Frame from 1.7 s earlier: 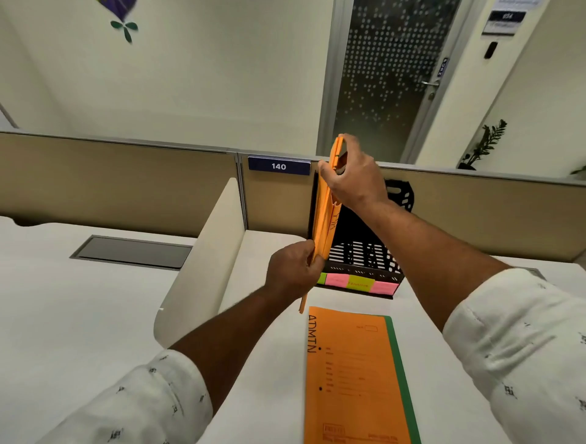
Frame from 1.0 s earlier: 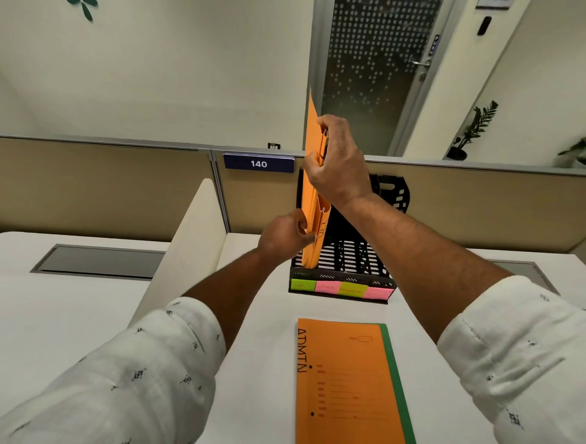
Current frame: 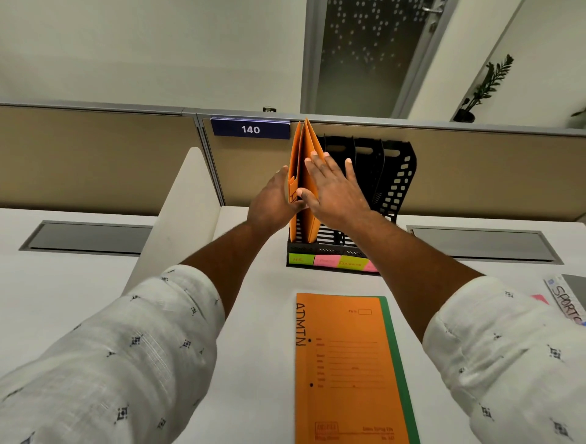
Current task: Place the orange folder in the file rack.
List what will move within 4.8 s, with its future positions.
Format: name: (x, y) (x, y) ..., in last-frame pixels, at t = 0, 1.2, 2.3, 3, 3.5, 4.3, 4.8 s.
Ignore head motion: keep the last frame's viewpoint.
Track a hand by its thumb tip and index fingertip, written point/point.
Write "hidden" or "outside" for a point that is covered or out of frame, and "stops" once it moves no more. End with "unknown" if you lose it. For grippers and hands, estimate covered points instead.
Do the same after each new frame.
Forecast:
orange ADMIN folder: (346, 371) (346, 371) (348, 367) (371, 346) (427, 261) (434, 164) (416, 158)
left hand: (313, 196)/(289, 167) (295, 383)/(269, 326) (336, 373)/(323, 370) (374, 344)/(367, 353) (447, 287)/(429, 293) (462, 196)/(441, 186) (442, 201)/(414, 182)
right hand: (299, 188)/(310, 158) (352, 364)/(369, 332) (389, 436)/(388, 400) (400, 309)/(400, 293) (469, 178)/(472, 160) (496, 103)/(504, 75) (458, 140)/(468, 107)

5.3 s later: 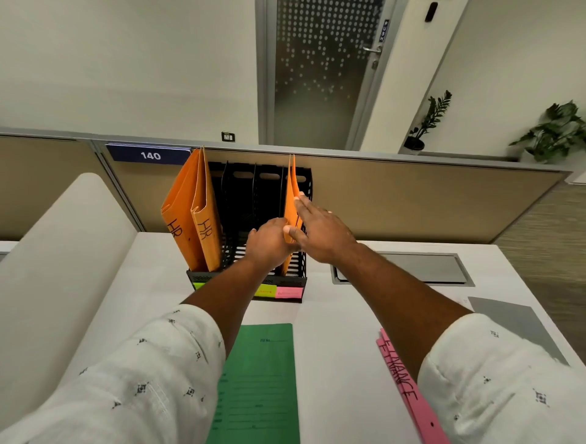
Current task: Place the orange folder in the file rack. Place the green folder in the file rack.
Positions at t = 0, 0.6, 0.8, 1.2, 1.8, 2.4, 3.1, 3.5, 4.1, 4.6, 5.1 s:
green ADMIN folder: (258, 386) (258, 386) (258, 386) (258, 386) (249, 403) (273, 385) (334, 293) (325, 230) (307, 188) (299, 195) (296, 214)
left hand: (302, 241)/(292, 231) (286, 294)/(257, 261) (266, 358)/(234, 321) outside/(191, 403) (197, 441)/(162, 421) (238, 414)/(245, 405) (369, 342)/(358, 338) (354, 275)/(337, 275) (329, 229)/(306, 215) (320, 230)/(286, 186) (301, 228)/(280, 185)
right hand: (288, 228)/(297, 198) (299, 284)/(311, 253) (295, 340)/(310, 305) (283, 435)/(299, 394) outside/(291, 436) (305, 394)/(318, 362) (344, 251)/(350, 214) (338, 171)/(365, 126) (327, 166)/(335, 131) (311, 190)/(319, 153) (300, 237)/(303, 208)

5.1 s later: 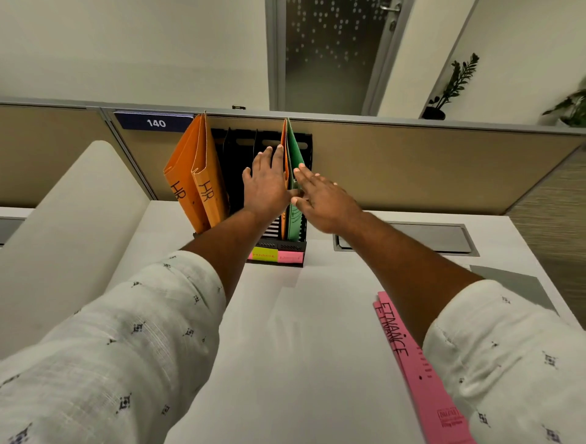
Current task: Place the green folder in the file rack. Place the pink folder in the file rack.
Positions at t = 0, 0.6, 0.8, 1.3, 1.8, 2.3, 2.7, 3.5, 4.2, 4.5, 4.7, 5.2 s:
pink FINANCE folder: (417, 371) (417, 371) (417, 371) (417, 371) (417, 371) (461, 363) (460, 361) (419, 367) (305, 359) (263, 323) (249, 290) (246, 193)
left hand: (296, 189)/(276, 146) (305, 247)/(273, 199) (307, 290)/(276, 239) (353, 351)/(325, 292) (408, 391)/(372, 337) (435, 384)/(403, 366) (433, 379)/(421, 377) (387, 392)/(388, 387) (277, 384)/(272, 380) (266, 377)/(256, 370) (264, 360)/(252, 347) (258, 254)/(246, 224)
right hand: (293, 196)/(297, 169) (321, 259)/(334, 228) (332, 300)/(348, 268) (378, 355)/(395, 321) (424, 379)/(433, 343) (440, 404)/(440, 367) (439, 403)/(438, 367) (417, 392)/(415, 364) (281, 318)/(295, 299) (258, 253)/(276, 220) (249, 229)/(261, 196) (244, 141)/(258, 99)

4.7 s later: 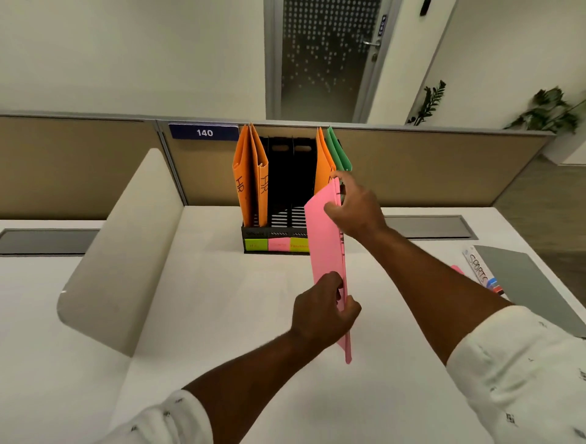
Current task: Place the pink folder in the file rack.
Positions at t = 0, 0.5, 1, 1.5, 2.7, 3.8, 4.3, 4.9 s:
pink FINANCE folder: (327, 252) (319, 176) (314, 138) (299, 168) (300, 177) stops
pink FINANCE folder: (456, 270) (456, 270) (456, 270) (456, 270) (456, 270) (512, 316) (509, 315) (475, 312)
left hand: (353, 299)/(341, 291) (333, 221)/(320, 199) (319, 180)/(309, 158) (308, 184)/(302, 164) (348, 291)/(322, 252) (481, 353)/(439, 328) (461, 328)/(458, 331) (436, 320)/(434, 312)
right hand: (326, 201)/(334, 175) (330, 130)/(342, 100) (329, 113)/(337, 89) (302, 167)/(302, 153) (371, 283)/(382, 257) (471, 352)/(470, 328) (473, 351)/(465, 329) (445, 322)/(439, 301)

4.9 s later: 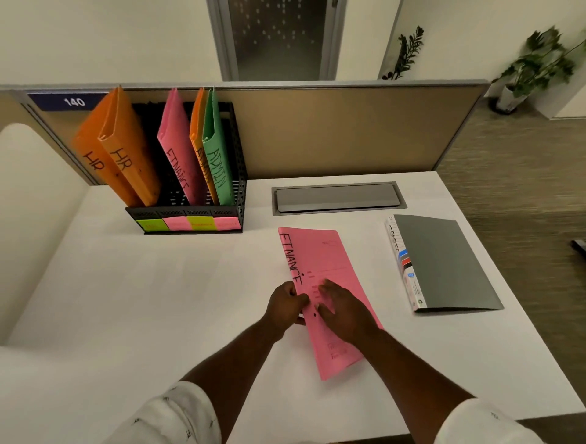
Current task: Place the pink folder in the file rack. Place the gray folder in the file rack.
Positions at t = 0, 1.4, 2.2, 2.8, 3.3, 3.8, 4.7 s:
pink FINANCE folder: (328, 293) (160, 175) (167, 103) (171, 137) (189, 151) stops
left hand: (302, 300)/(305, 291) (162, 195)/(151, 198) (178, 144)/(151, 101) (166, 154)/(142, 113) (171, 236)/(144, 193) (176, 310)/(163, 264) (383, 327)/(351, 293)
right hand: (315, 302)/(319, 279) (119, 88)/(122, 58) (143, 76)/(142, 48) (146, 146)/(162, 130) (187, 227)/(207, 202) (221, 305)/(250, 276) (410, 326)/(421, 303)

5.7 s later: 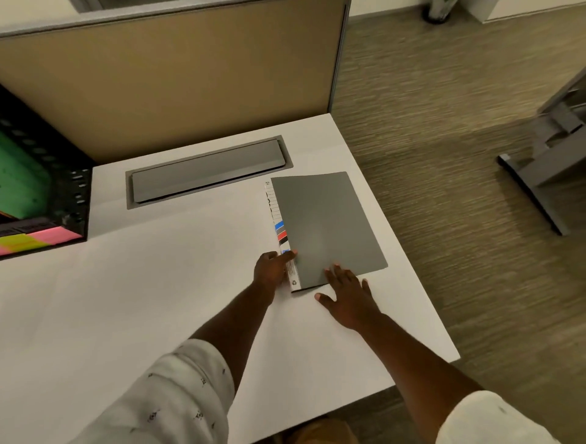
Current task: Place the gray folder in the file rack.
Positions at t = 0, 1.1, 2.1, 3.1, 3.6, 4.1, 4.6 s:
gray SPORTS folder: (325, 229) (165, 243) outside outside outside outside outside
left hand: (295, 252)/(289, 260) (146, 290)/(121, 304) outside outside outside outside outside
right hand: (318, 293)/(328, 267) (106, 233)/(135, 197) outside outside outside outside outside

